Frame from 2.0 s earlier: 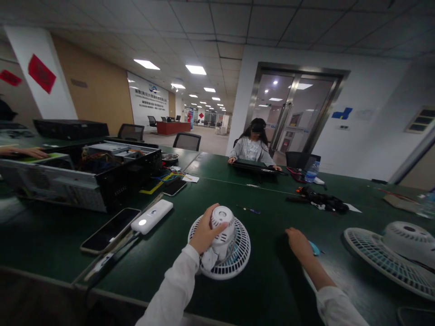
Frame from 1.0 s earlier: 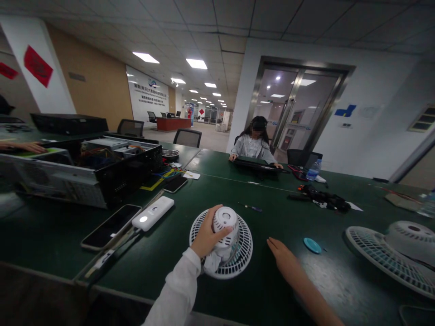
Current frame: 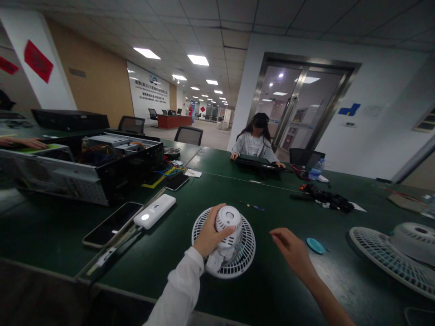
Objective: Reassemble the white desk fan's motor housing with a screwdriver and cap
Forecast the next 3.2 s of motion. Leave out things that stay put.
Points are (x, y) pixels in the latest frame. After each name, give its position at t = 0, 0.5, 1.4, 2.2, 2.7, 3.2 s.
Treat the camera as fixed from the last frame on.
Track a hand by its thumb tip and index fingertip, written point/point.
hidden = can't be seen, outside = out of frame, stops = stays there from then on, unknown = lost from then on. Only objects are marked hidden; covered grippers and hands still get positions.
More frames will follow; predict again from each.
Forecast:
small purple-handled screwdriver: (258, 207) hidden hidden (257, 208) (261, 199) (241, 194)
left hand: (234, 227)/(226, 206) (234, 227)/(227, 207) (234, 228)/(226, 206) (233, 228)/(225, 207) (235, 237)/(226, 206) (231, 228)/(218, 205)
right hand: (274, 237)/(269, 236) (233, 221)/(230, 224) (230, 223)/(228, 225) (256, 209)/(258, 204) (259, 197)/(260, 196) (244, 186)/(245, 175)

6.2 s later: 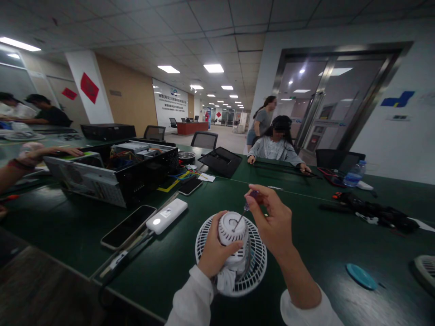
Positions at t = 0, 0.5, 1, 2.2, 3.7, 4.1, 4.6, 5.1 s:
right hand: (250, 199)/(249, 188) (248, 200)/(244, 190) (244, 201)/(247, 194) (252, 200)/(240, 189) (244, 204)/(237, 188) (242, 203)/(237, 189) (244, 205)/(236, 189) (240, 203)/(236, 187)

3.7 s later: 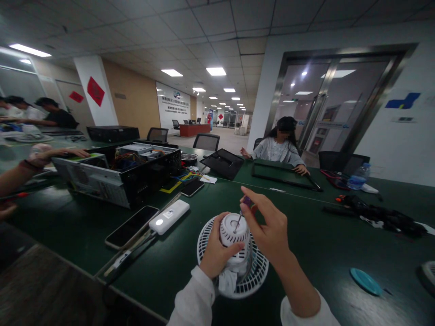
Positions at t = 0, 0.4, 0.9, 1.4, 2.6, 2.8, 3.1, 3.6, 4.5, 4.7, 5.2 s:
right hand: (246, 206)/(239, 190) (243, 204)/(239, 191) (246, 206)/(238, 190) (242, 205)/(238, 189) (251, 198)/(248, 181) (253, 196)/(250, 180) (249, 199)/(247, 181) (247, 199)/(245, 183) (250, 198)/(247, 184) (249, 197)/(247, 185) (254, 197)/(250, 180)

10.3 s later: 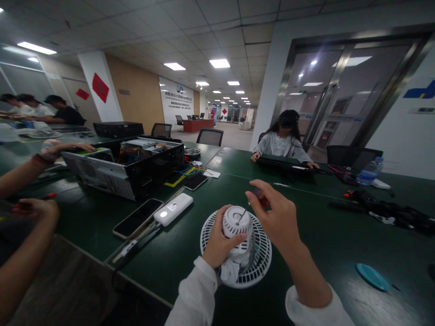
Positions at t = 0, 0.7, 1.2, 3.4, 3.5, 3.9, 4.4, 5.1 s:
small purple-handled screwdriver: (254, 198) (254, 198) (256, 200) (278, 215) stops
round light-blue cap: (373, 277) (373, 277) (373, 277) (345, 256) (344, 247) (275, 194) (231, 219) (235, 214)
right hand: (248, 194)/(248, 183) (251, 194)/(251, 177) (253, 195)/(252, 177) (333, 219)/(334, 216) (333, 220)/(334, 220) (280, 194)/(272, 193) (232, 218)/(226, 221) (236, 215)/(227, 216)

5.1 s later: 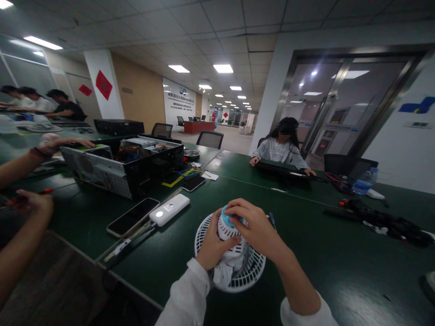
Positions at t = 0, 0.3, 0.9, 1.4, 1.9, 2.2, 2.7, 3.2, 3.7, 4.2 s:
right hand: (232, 218)/(222, 218) (230, 221)/(223, 224) (232, 220)/(223, 221) (231, 217)/(228, 215) (231, 210)/(231, 212) (240, 220)/(225, 215) (232, 210)/(230, 211) (241, 225)/(224, 220) (231, 212)/(230, 210) (243, 219)/(224, 215)

